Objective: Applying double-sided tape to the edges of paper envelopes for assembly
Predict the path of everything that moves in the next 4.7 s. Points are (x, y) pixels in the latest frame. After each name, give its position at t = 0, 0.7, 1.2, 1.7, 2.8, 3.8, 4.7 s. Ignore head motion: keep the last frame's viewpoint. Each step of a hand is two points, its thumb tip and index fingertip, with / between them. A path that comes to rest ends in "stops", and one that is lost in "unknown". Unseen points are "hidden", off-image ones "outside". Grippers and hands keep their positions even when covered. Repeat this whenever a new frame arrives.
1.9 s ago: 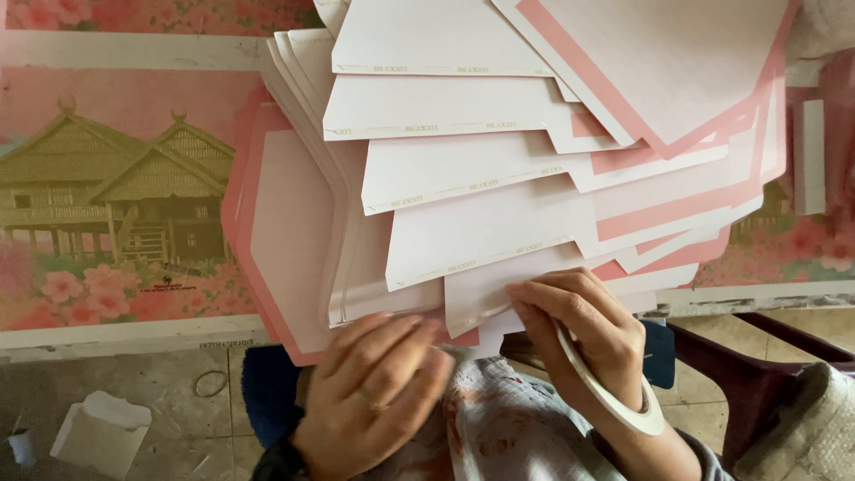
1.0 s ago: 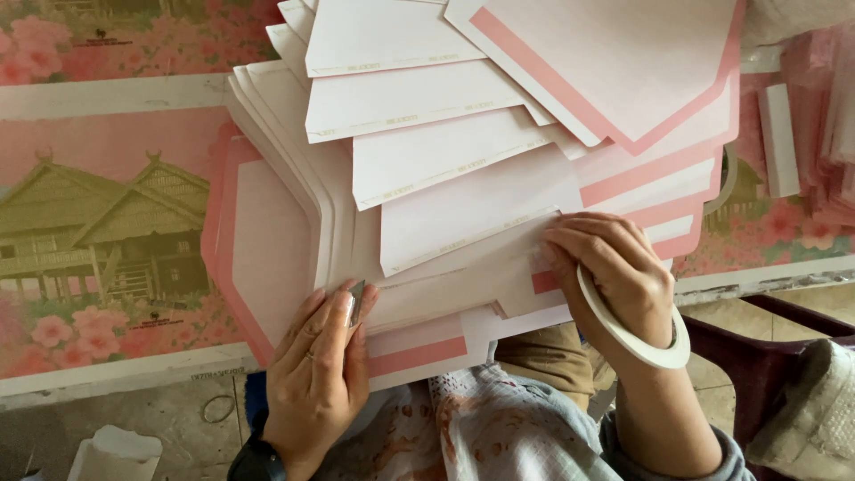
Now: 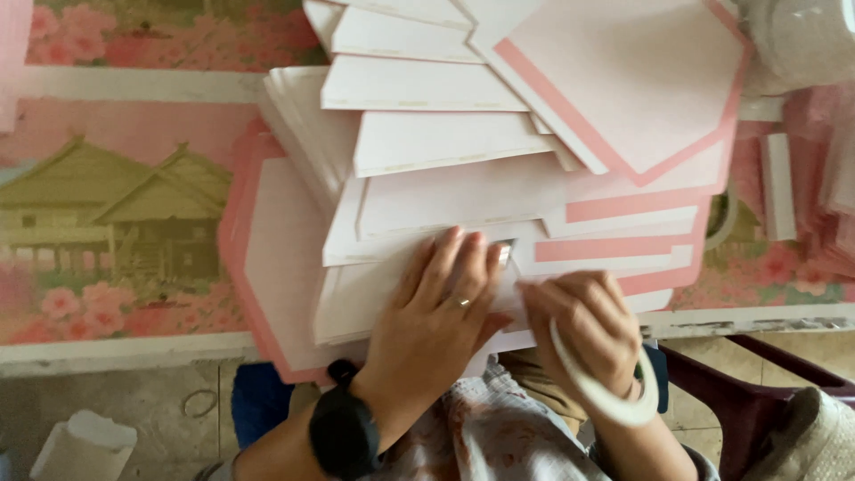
white double-sided tape roll: (604, 374) (511, 417) (588, 394) (573, 441) (584, 399) (448, 415) (594, 387)
small metal cutting blade: (504, 253) (323, 348) (554, 307) (508, 283) (555, 305) (316, 339) (481, 282)
pink and white envelope sheet: (508, 238) (482, 227) stops
pink and white envelope sheet: (514, 287) (472, 293) (504, 285) (494, 252) (500, 152) stops
pink and white envelope sheet: hidden hidden hidden (503, 306) (504, 298) (505, 179) (505, 179)
pink and white envelope sheet: hidden hidden hidden hidden hidden (449, 312) (494, 268)
left hand: (513, 311)/(504, 249) (304, 364)/(314, 344) (501, 349)/(527, 320) (493, 335)/(494, 274) (509, 351)/(534, 319) (311, 366)/(311, 349) (475, 316)/(484, 276)
right hand: (536, 293)/(529, 284) (441, 335)/(427, 309) (540, 313)/(528, 296) (502, 348)/(495, 335) (541, 317)/(534, 307) (386, 337)/(365, 318) (536, 303)/(530, 288)

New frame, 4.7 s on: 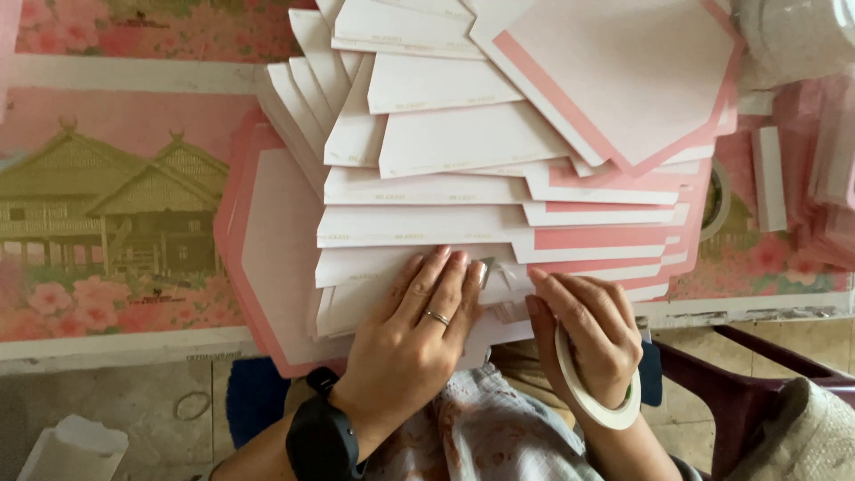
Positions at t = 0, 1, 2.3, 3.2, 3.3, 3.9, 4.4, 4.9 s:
white double-sided tape roll: (597, 375) (490, 410) (597, 374) (473, 374) (462, 373) (573, 351) (572, 391) (434, 398)
small metal cutting blade: (482, 273) (285, 339) (483, 271) (297, 327) (309, 335) (453, 284) (495, 271) (320, 359)
pink and white envelope sheet: (497, 257) (485, 167) stops
pink and white envelope sheet: hidden (471, 292) (501, 252) (499, 194) stops
pink and white envelope sheet: hidden hidden hidden (466, 277) (465, 276) (497, 264) (497, 247) (479, 220)
left hand: (476, 307)/(486, 266) (290, 356)/(271, 325) (468, 298)/(481, 262) (302, 349)/(281, 332) (306, 348)/(290, 329) (427, 331)/(440, 290) (490, 314)/(489, 265) (305, 378)/(305, 362)
right hand: (538, 294)/(532, 278) (400, 336)/(384, 318) (538, 292)/(533, 274) (388, 300)/(362, 281) (380, 297)/(356, 276) (518, 271)/(510, 263) (509, 310)/(507, 303) (364, 327)/(347, 313)

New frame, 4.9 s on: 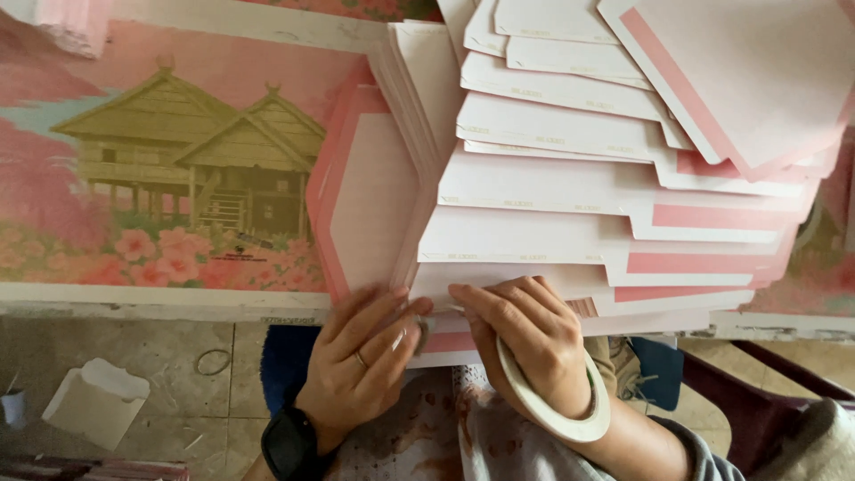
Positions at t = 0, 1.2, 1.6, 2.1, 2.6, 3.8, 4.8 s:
white double-sided tape roll: (553, 387) (666, 421) (568, 381) (703, 373) (749, 383) (715, 388) (764, 400)
small metal cutting blade: (422, 334) (560, 269) (428, 314) (569, 300) (617, 259) (527, 315) (585, 274)
pink and white envelope sheet: (588, 285) (590, 238) (613, 213) stops
pink and white envelope sheet: hidden hidden (588, 288) (588, 288) (609, 242) stops
pink and white envelope sheet: hidden hidden hidden hidden hidden (623, 306) (647, 301)
left hand: (403, 351)/(410, 336) (542, 303)/(557, 266) (425, 343)/(431, 329) (545, 340)/(564, 300) (602, 300)/(615, 257) (513, 352)/(518, 312) (599, 356)/(583, 272)
right hand: (475, 307)/(459, 291) (584, 343)/(581, 337) (487, 311)/(486, 305) (636, 291)/(638, 292) (677, 298)/(691, 268) (669, 313)/(644, 285) (701, 326)/(696, 289)

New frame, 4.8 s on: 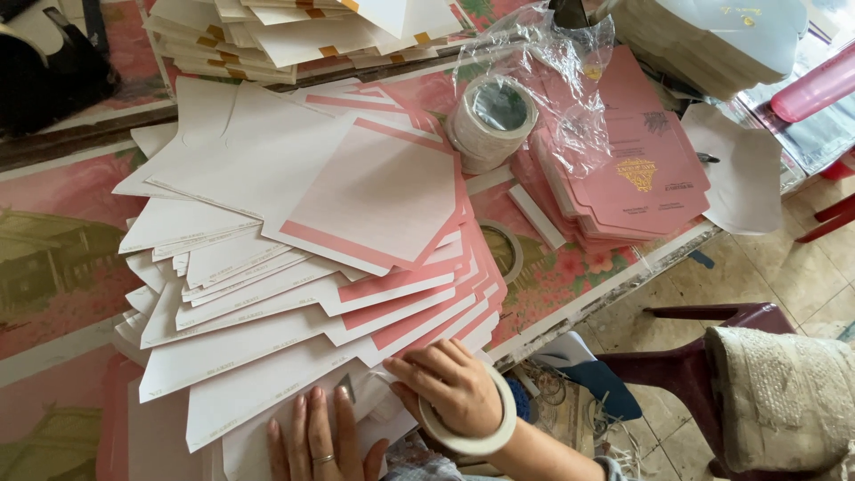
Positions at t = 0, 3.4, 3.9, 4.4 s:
white double-sided tape roll: (468, 412) (529, 352) (499, 356) (404, 412)
pink and white envelope sheet: (367, 390) (362, 371) stops
right hand: (399, 388)/(384, 365) (551, 298)/(508, 291) (490, 333)/(427, 308) (407, 401)/(332, 362)

